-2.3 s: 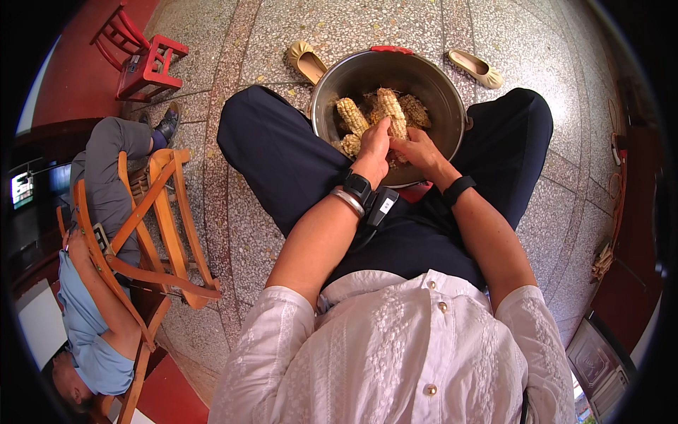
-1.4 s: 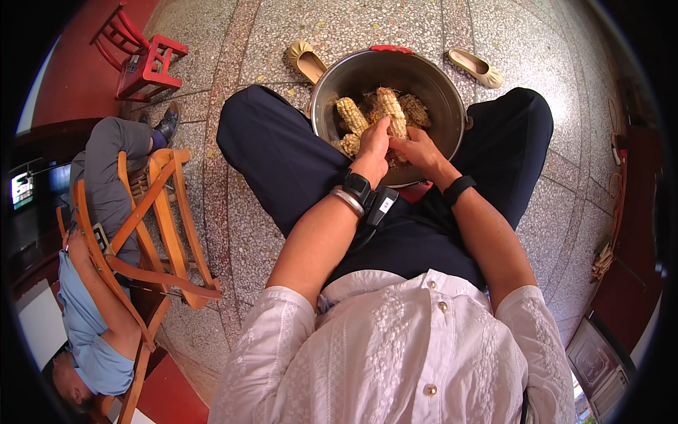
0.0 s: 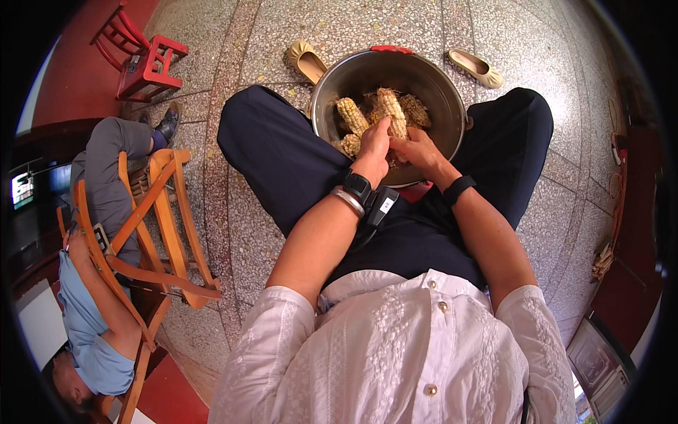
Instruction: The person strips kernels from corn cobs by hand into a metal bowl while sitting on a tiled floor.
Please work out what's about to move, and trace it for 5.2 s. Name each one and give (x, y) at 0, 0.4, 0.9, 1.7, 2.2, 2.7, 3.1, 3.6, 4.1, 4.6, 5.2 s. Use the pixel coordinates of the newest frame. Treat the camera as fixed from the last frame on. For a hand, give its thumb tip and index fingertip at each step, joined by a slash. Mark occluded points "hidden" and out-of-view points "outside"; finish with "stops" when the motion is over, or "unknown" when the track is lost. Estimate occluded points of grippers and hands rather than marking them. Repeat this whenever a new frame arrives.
pale yellow corn cob: (392, 113) (391, 113) (390, 113) (390, 113) (390, 113) (389, 113) (389, 113) (388, 112) (387, 111) (386, 112) (377, 117)
left hand: (386, 117)/(395, 122) (385, 117)/(394, 122) (385, 118)/(394, 122) (385, 117)/(392, 122) (387, 117)/(392, 123) (387, 118)/(394, 123) (386, 119)/(393, 122) (386, 117)/(393, 122) (387, 120)/(393, 123) (385, 118)/(392, 122) (371, 126)/(380, 126)
right hand: (389, 140)/(391, 144) (388, 140)/(390, 143) (389, 142)/(390, 144) (388, 142)/(390, 144) (388, 139)/(392, 146) (388, 139)/(391, 145) (388, 139)/(392, 145) (387, 142)/(392, 143) (386, 142)/(390, 142) (385, 144)/(391, 145) (375, 147)/(384, 145)

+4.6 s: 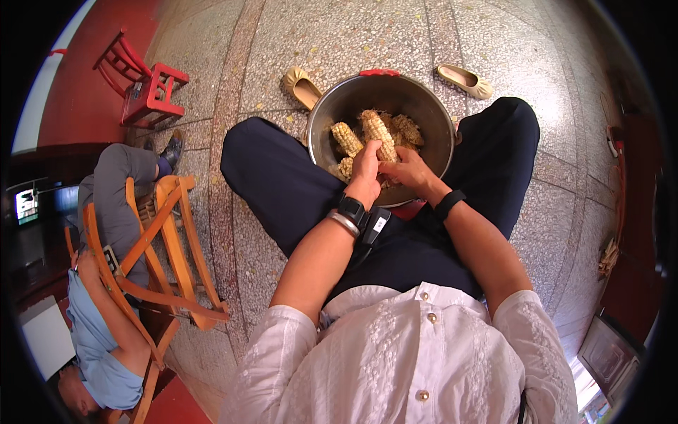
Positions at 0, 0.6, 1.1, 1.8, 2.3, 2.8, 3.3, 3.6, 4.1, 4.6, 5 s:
left hand: (378, 140)/(386, 143) (365, 148)/(374, 148) (364, 152)/(369, 152) (362, 148)/(370, 151) (362, 151)/(365, 151) (366, 140)/(374, 147) (370, 141)/(375, 147) (373, 143)/(374, 148) (373, 149)/(377, 148) stops

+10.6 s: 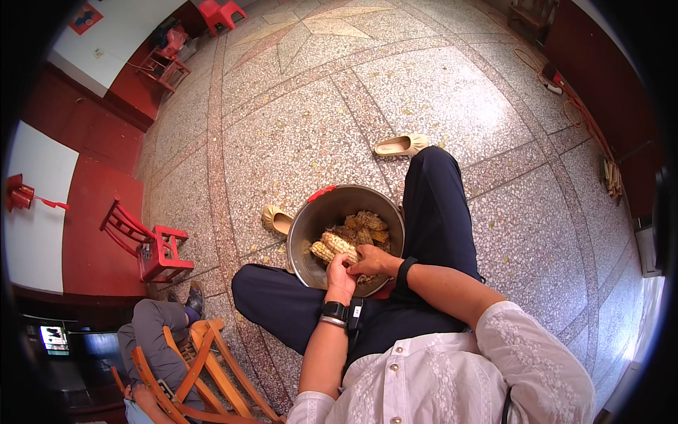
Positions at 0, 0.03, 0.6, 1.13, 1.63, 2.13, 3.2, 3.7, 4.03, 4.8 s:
left hand: (344, 254)/(351, 249) (344, 254)/(351, 249) (344, 255)/(349, 250) (342, 252)/(350, 248) (344, 252)/(351, 250) (344, 254)/(350, 250) (337, 257)/(341, 258) (332, 246)/(336, 247) (328, 245)/(332, 247) (327, 240)/(333, 243)
right hand: (349, 271)/(358, 262) (349, 272)/(358, 262) (349, 272)/(358, 261) (347, 269)/(358, 264) (347, 269)/(359, 263) (348, 272)/(359, 263) (337, 265)/(344, 259) (336, 259)/(343, 256) (336, 258)/(343, 255) (338, 252)/(344, 248)

